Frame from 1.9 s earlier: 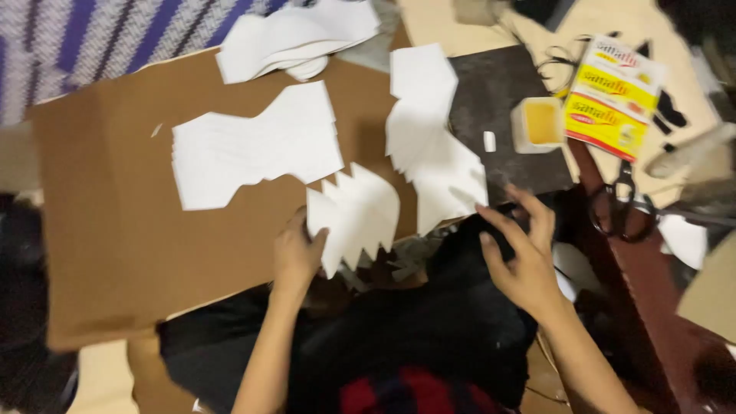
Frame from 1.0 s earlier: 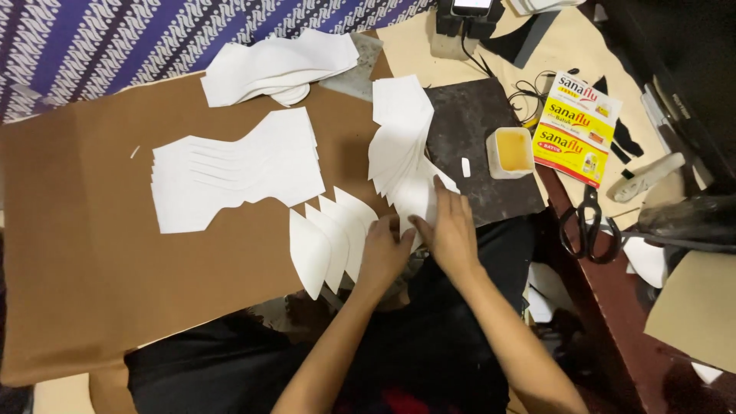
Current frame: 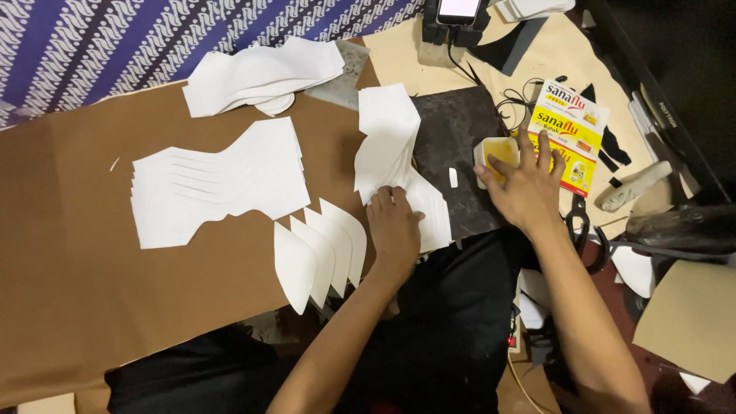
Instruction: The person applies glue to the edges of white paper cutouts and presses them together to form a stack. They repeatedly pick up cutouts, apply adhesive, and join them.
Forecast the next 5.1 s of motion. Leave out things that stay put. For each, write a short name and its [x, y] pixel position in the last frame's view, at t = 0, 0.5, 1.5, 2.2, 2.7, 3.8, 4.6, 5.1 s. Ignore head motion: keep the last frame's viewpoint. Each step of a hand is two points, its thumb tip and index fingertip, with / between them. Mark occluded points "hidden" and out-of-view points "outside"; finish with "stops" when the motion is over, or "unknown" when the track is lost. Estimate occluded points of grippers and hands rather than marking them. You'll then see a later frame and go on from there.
white leaf-shaped cutout: [405, 209] [388, 256] [358, 391] [371, 373] [348, 365] [339, 368] [338, 357] [337, 305]
left hand: [418, 214]/[400, 195] [384, 221]/[392, 222] [368, 335]/[374, 323] [364, 324]/[370, 313] [337, 306]/[343, 296] [335, 319]/[349, 301] [320, 309]/[327, 296] [344, 312]/[348, 284]
right hand: [476, 170]/[489, 165] [499, 191]/[509, 187] [421, 321]/[400, 303] [416, 328]/[381, 322] [419, 413]/[385, 352] [397, 358]/[369, 325] [419, 337]/[380, 335] [487, 195]/[508, 169]

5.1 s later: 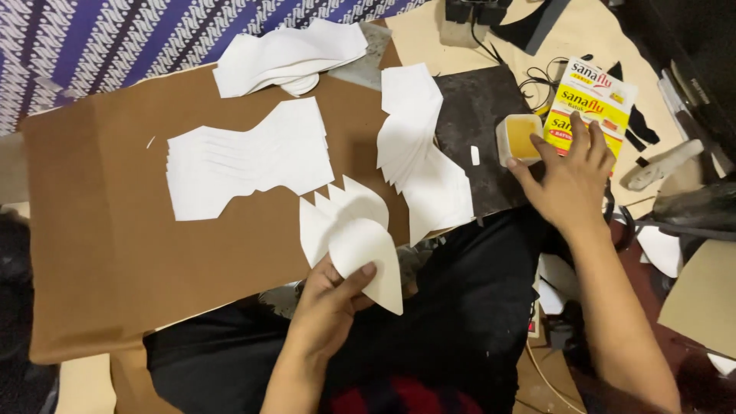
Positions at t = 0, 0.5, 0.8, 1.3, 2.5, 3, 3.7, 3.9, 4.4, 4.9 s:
white leaf-shaped cutout: [368, 253] [356, 240] [363, 257] [363, 283] [342, 258] [326, 254] [266, 240] [265, 250] [299, 248] [302, 251]
left hand: [372, 266]/[374, 244] [365, 255]/[369, 242] [376, 269]/[381, 258] [378, 295]/[380, 273] [363, 268]/[360, 243] [348, 262]/[342, 238] [283, 246]/[253, 220] [259, 250]/[266, 241] [292, 247]/[285, 223] [295, 247]/[277, 229]
right hand: [511, 162]/[532, 138] [517, 154]/[527, 152] [500, 214]/[494, 203] [440, 280]/[417, 262] [427, 303]/[394, 299] [442, 314]/[399, 314] [435, 294]/[414, 286] [449, 283]/[442, 261] [443, 280]/[438, 257] [446, 280]/[444, 251]

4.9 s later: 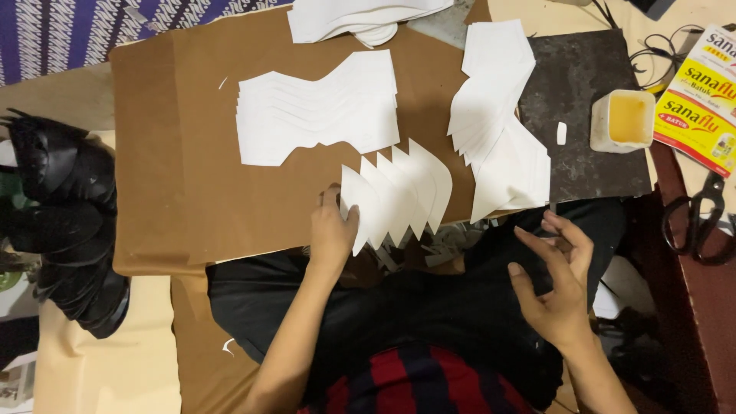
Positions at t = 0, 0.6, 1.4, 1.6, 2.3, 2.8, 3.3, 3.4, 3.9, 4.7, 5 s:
white leaf-shaped cutout: [495, 175] [495, 175] [497, 172] [496, 168] [447, 205] [437, 228] [456, 254] [457, 274] [452, 294] [455, 289] [450, 285]
left hand: [353, 206]/[336, 185] [339, 204]/[327, 191] [470, 208]/[463, 191] [470, 198]/[451, 178] [445, 191]/[454, 196] [431, 202]/[440, 199] [451, 234]/[455, 223] [457, 250]/[463, 232] [450, 267]/[457, 256] [446, 256]/[456, 242] [439, 247]/[445, 235]
right hand: [516, 264]/[522, 233] [513, 239]/[522, 206] [494, 194]/[535, 148] [499, 191]/[525, 143] [605, 130]/[628, 119] [627, 143]/[636, 149] [549, 259]/[532, 229] [505, 279]/[485, 251] [509, 262]/[485, 247] [506, 280]/[469, 260] [505, 285]/[464, 265]

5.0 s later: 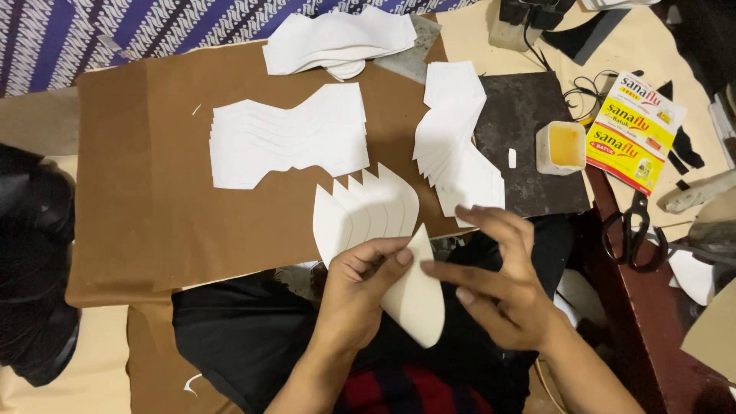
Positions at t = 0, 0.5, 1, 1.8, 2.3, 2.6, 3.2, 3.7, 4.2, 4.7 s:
white leaf-shaped cutout: [417, 291] [413, 277] [398, 293] [404, 280] [400, 278] [408, 281] [390, 242] [416, 227] [405, 227] [415, 275]
left hand: [407, 256]/[412, 245] [414, 266]/[422, 259] [401, 273]/[415, 270] [394, 248]/[407, 244] [384, 249]/[396, 245] [399, 259]/[409, 252] [377, 238]/[366, 219] [424, 239]/[421, 214] [416, 240]/[420, 228] [426, 284]/[429, 253]
right hand: [465, 285]/[428, 269] [437, 295]/[440, 259] [444, 322]/[421, 276] [464, 285]/[432, 279] [453, 279]/[426, 282] [469, 267]/[426, 261] [550, 174]/[562, 145] [554, 154]/[553, 154] [545, 185]/[556, 187] [468, 287]/[442, 261]

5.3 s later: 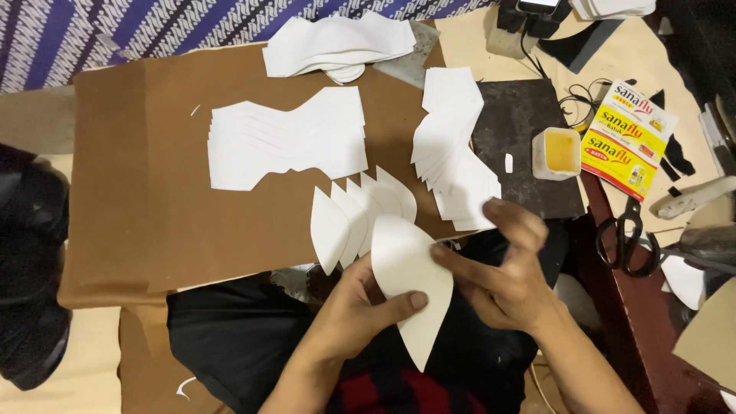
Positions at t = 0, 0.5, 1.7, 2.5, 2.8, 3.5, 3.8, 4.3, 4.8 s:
white leaf-shaped cutout: [413, 279] [396, 254] [388, 243] [390, 241] [294, 214] [315, 236] stops
left hand: [423, 297]/[422, 257] [405, 263]/[401, 235] [400, 264]/[401, 242] [404, 272]/[396, 230] [303, 231]/[294, 210] [307, 235]/[300, 212] [308, 235]/[292, 211] [305, 231]/[306, 227] [270, 207]/[270, 227]
right hand: [458, 263]/[437, 251] [458, 281]/[424, 265] [458, 277]/[418, 302] [446, 282]/[414, 277] [463, 288]/[443, 278] [438, 274]/[432, 253] [437, 272]/[432, 248] [485, 245]/[488, 217] [520, 249]/[532, 222]

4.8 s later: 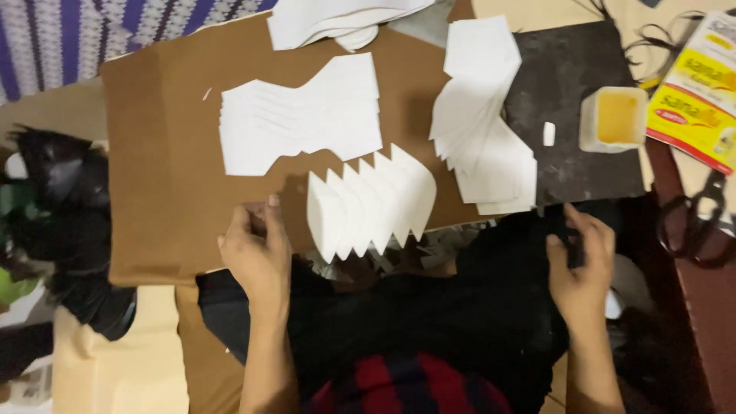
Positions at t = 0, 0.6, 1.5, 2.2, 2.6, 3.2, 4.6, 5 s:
stack of white angular notched cutouts: [476, 115] [476, 115] [476, 115] [476, 115] [476, 115] [476, 115] [476, 115] [446, 124]
left hand: [271, 199]/[274, 219] [491, 249]/[503, 238] [414, 270]/[420, 257] [389, 240]/[394, 224] [418, 173]/[413, 177] [316, 148]/[312, 123] [208, 37]/[229, 46] [287, 29]/[291, 41]
right hand: [554, 237]/[570, 207] [572, 203]/[555, 169] [601, 202]/[574, 186] [573, 200]/[587, 171] [560, 207]/[560, 203] [487, 144]/[490, 128] [474, 231]/[484, 209] [379, 205]/[450, 113]

